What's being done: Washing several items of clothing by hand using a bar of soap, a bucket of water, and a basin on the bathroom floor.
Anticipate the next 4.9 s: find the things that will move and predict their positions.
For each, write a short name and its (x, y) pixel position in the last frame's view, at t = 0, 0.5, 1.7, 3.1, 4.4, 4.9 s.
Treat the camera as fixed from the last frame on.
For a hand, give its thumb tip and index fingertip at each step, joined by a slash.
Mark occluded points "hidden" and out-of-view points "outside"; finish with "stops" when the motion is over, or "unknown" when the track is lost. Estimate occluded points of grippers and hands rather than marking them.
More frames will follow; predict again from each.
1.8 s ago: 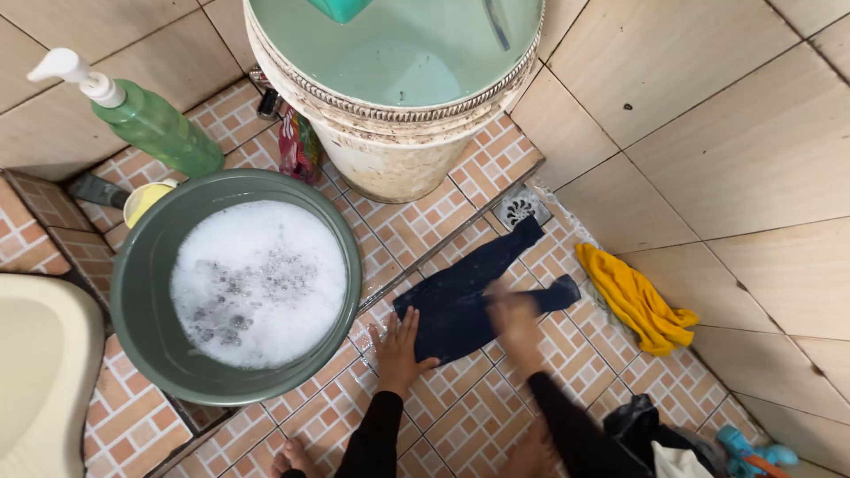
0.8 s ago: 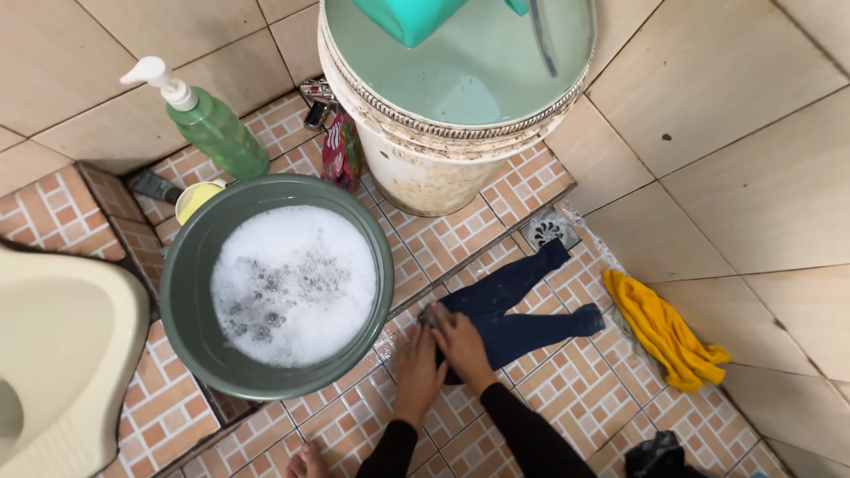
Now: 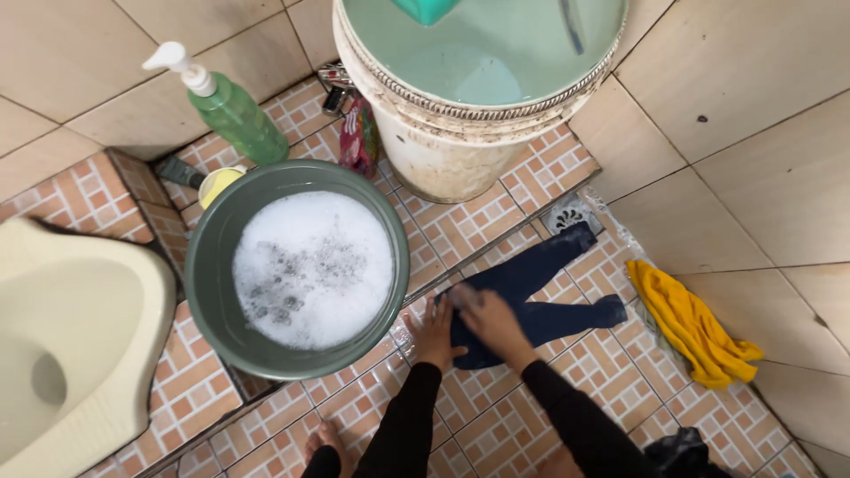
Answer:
navy blue child's pants: (511, 305) (511, 305) (511, 305) (573, 265) (534, 349) (534, 341)
brown scrub brush: (464, 296) (580, 236) (563, 251) (657, 380) (657, 380) (652, 365)
left hand: (464, 352)/(448, 298) (462, 359)/(446, 301) (468, 362)/(452, 304) (477, 305)/(475, 297) (459, 310)/(462, 298) (465, 351)/(457, 304)
right hand: (465, 315)/(462, 294) (571, 243)/(581, 229) (560, 259)/(556, 241) (596, 262)/(603, 252) (612, 329)/(612, 318) (639, 357)/(660, 340)

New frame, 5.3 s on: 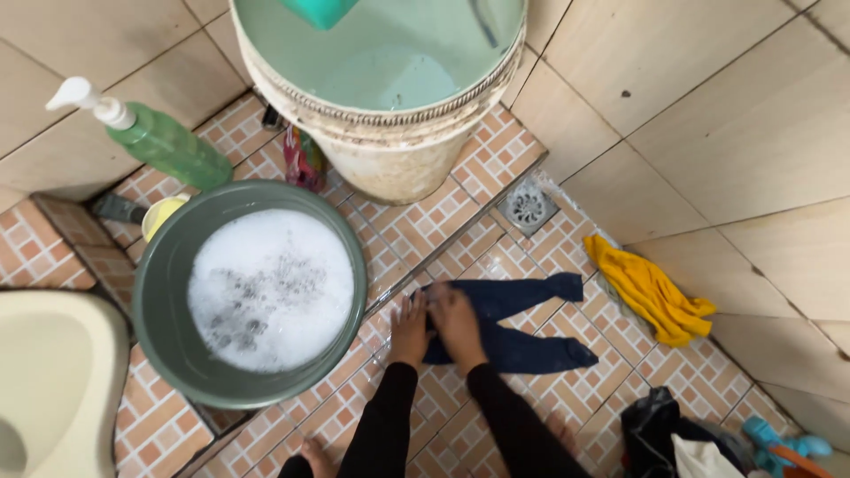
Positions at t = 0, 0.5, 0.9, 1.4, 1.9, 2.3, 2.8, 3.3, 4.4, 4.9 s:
navy blue child's pants: (494, 323) (494, 323) (494, 323) (494, 323) (494, 323) (494, 323) (494, 323) (494, 323) (497, 332) (492, 300)
brown scrub brush: (437, 295) (489, 282) (566, 263) (580, 263) (600, 286) (485, 338) (487, 340) (475, 328) (654, 396) (660, 401)
left hand: (435, 332)/(424, 291) (432, 334)/(421, 292) (435, 335)/(420, 293) (434, 335)/(417, 292) (433, 332)/(418, 291) (435, 348)/(433, 312) (435, 351)/(436, 311) (434, 350)/(434, 310) (442, 325)/(449, 315) (449, 260)/(449, 243)
right hand: (433, 307)/(438, 290) (478, 292)/(482, 276) (548, 269)/(557, 253) (557, 266)/(553, 268) (578, 289)/(580, 272) (573, 397)/(570, 373) (482, 347)/(482, 327) (545, 324)/(546, 319) (608, 348)/(636, 332) (520, 301)/(518, 289)

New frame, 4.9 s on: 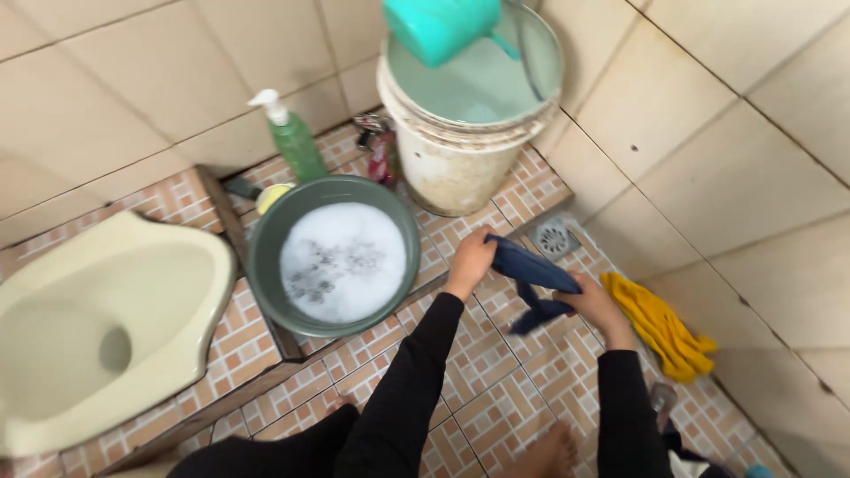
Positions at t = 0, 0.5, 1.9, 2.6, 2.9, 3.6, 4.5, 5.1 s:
navy blue child's pants: (531, 272) (522, 270) (578, 234) (533, 228) (508, 243) (711, 320) stops
left hand: (499, 247)/(500, 236) (518, 272)/(518, 251) (593, 237)/(574, 230) (546, 213)/(540, 233) (516, 233)/(512, 249) (566, 277)/(557, 263) (532, 260)/(529, 252) (603, 258)/(613, 232)
right hand: (551, 295)/(551, 287) (550, 266)/(532, 254) (586, 244)/(549, 244) (539, 238)/(521, 239) (525, 260)/(514, 269) (751, 340)/(748, 342) outside outside

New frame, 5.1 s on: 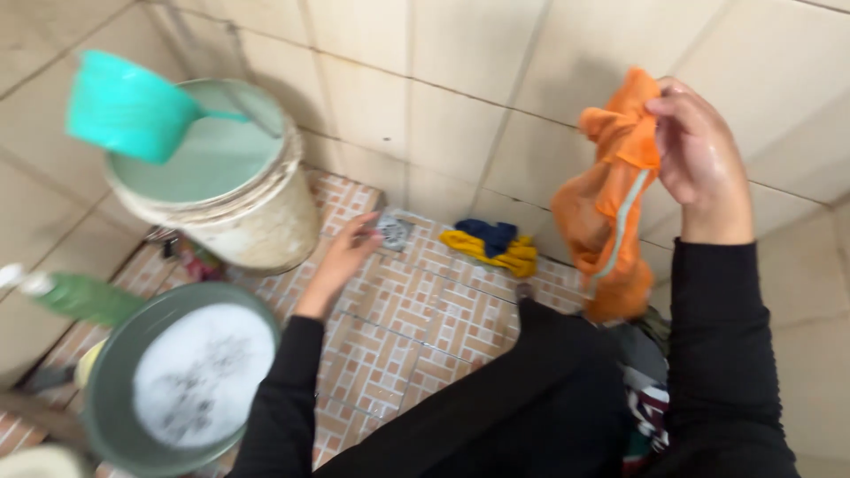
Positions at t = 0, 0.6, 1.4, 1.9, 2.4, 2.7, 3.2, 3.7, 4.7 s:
orange child's T-shirt: (614, 199) (326, 236) (298, 306) (356, 259) (331, 332) (303, 308) (333, 280) (338, 310) (346, 273)
left hand: (379, 242)/(377, 217) (328, 251)/(318, 241) (338, 204)/(332, 193) (387, 295)/(385, 286) (342, 243)/(351, 236) (363, 267)/(340, 241) (314, 229)/(325, 221) (463, 224)/(475, 215) (363, 257)/(331, 239)
right hand: (654, 105)/(651, 105) (467, 100)/(463, 109) (369, 238)/(351, 213) (400, 159)/(372, 171) (374, 273)/(376, 252) (378, 248)/(375, 247) (407, 195)/(407, 193) (383, 247)/(373, 242) (423, 143)/(368, 155)

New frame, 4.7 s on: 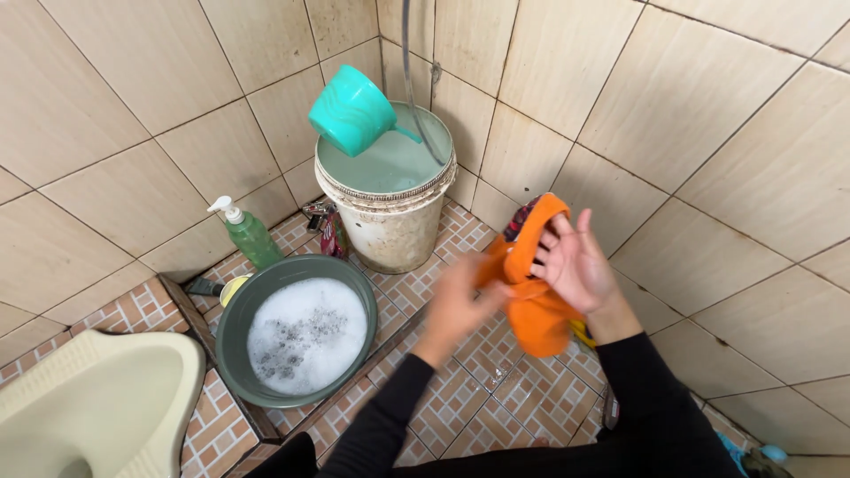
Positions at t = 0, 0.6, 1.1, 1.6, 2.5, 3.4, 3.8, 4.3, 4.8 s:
orange child's T-shirt: (531, 281) (531, 263) (498, 302) (500, 301) (481, 270) (498, 295) (493, 280) (461, 302) (503, 308)
left hand: (496, 285)/(474, 260) (500, 256)/(482, 230) (482, 276)/(498, 270) (495, 235)/(514, 242) (516, 278)/(507, 250) (517, 234)/(516, 233) (456, 229)/(452, 227) (498, 272)/(521, 273) (448, 237)/(464, 222)
right hand: (593, 208)/(533, 203) (537, 236)/(529, 219) (535, 243)/(531, 246) (514, 265)/(500, 265) (537, 244)/(534, 229) (498, 280)/(486, 279) (566, 225)/(558, 220) (517, 270)/(501, 244) (561, 273)/(557, 262)

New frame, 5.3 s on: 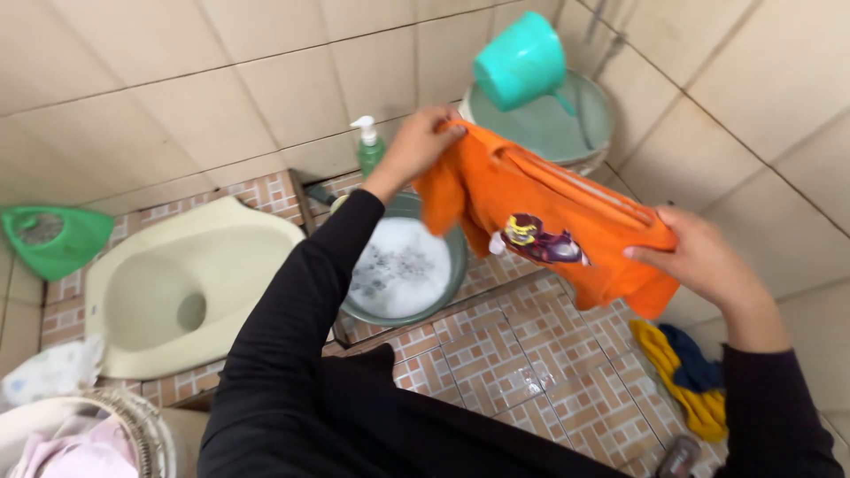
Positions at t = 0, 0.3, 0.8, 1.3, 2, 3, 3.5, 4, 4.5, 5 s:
orange child's T-shirt: (538, 226) (430, 186) (383, 254) (395, 273) (375, 215) (395, 251) (390, 250) (377, 174) (355, 176) (355, 173)
left hand: (463, 128)/(457, 129) (345, 114)/(348, 120) (356, 225)/(356, 218) (388, 265)/(383, 246) (345, 178)/(345, 182) (390, 272)/(393, 266) (365, 229)/(368, 229) (321, 121)/(321, 123) (289, 102)/(288, 105) (297, 100)/(297, 105)
right hand: (632, 245)/(635, 224) (527, 189)/(525, 181) (417, 237)/(414, 222) (403, 281)/(409, 275) (412, 200)/(408, 202) (407, 275)/(403, 256) (411, 231)/(410, 235) (420, 143)/(419, 145) (409, 128)/(417, 118) (403, 133)/(427, 129)

